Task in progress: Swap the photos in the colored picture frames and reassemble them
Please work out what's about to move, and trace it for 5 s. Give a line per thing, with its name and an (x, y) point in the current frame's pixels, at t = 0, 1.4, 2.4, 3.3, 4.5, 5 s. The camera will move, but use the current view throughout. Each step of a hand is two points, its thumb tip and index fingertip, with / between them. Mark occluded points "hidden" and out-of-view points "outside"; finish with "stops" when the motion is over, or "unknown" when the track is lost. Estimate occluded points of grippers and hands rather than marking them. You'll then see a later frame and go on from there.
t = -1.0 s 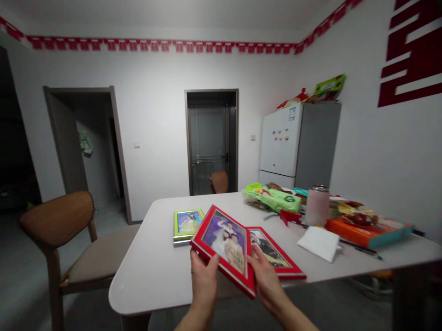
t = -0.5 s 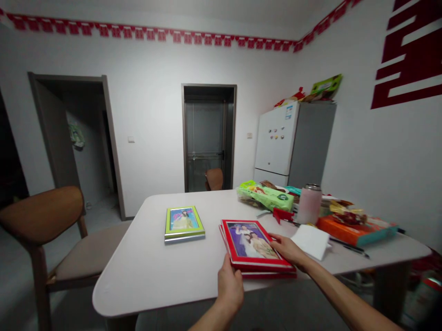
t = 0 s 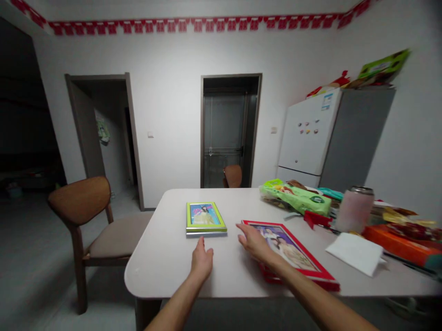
lime green picture frame: (205, 216) (226, 271) (217, 274) (213, 273) (217, 271) (218, 273)
brown backing board with stand: hidden (223, 276) (214, 276) (208, 273) (211, 276) (208, 275)
left hand: (214, 252)/(207, 237) (246, 316)/(256, 292) (220, 324)/(212, 284) (209, 329)/(204, 301) (212, 326)/(208, 294) (212, 324)/(209, 291)

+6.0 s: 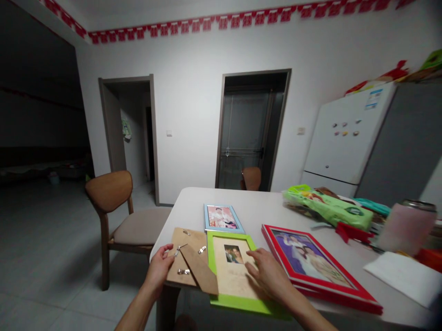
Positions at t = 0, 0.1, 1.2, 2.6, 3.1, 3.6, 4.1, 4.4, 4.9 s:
brown backing board with stand: (191, 260) (187, 260) (182, 260) stops
bride photo with cream card back: (237, 266) (237, 266) (233, 247) (211, 261) (216, 240) (246, 266) (240, 263) stops
left hand: (178, 254)/(175, 246) (175, 256)/(173, 247) (246, 275)/(253, 259) (205, 287)/(204, 265) (214, 247)/(216, 237) (222, 284)/(218, 260) (226, 295)/(223, 268) (225, 298)/(223, 270) (168, 287)/(171, 260)
right hand: (247, 261)/(245, 254) (253, 264)/(251, 254) (256, 253)/(255, 234) unknown

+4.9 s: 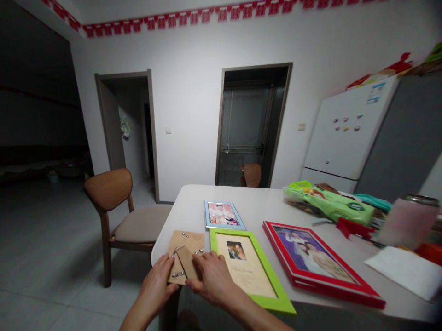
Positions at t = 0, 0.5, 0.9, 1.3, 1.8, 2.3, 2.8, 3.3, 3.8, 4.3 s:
brown backing board with stand: (186, 257) (232, 262) (245, 263) (243, 264) (243, 265) (243, 265) (241, 264) (237, 260) (237, 265) (240, 268)
left hand: (170, 285)/(172, 258) (226, 296)/(221, 259) (239, 288)/(234, 273) (243, 308)/(235, 276) (243, 312)/(235, 278) (241, 313)/(234, 281) (240, 313)/(234, 283) (239, 313)/(235, 288) (237, 313)/(233, 283) (232, 320)/(231, 279)
right hand: (193, 277)/(195, 258) (253, 285)/(238, 261) (265, 287)/(252, 268) (258, 278)/(249, 266) (253, 259)/(253, 263) (249, 290)/(237, 284) (246, 288)/(234, 272) (229, 267)/(223, 266) (230, 241)/(228, 240) (231, 236)/(232, 238)

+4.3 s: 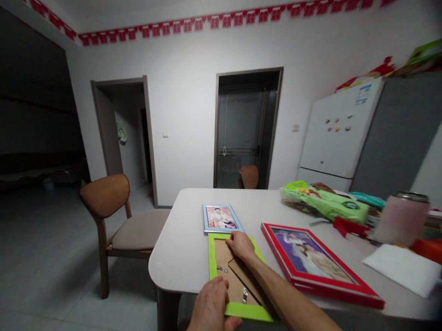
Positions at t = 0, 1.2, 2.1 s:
lime green picture frame: (238, 273) (303, 240) hidden
left hand: (231, 329)/(229, 286) (313, 266)/(281, 234) (255, 261)/(251, 252)
right hand: (228, 240)/(230, 242) (305, 252)/(292, 241) unknown

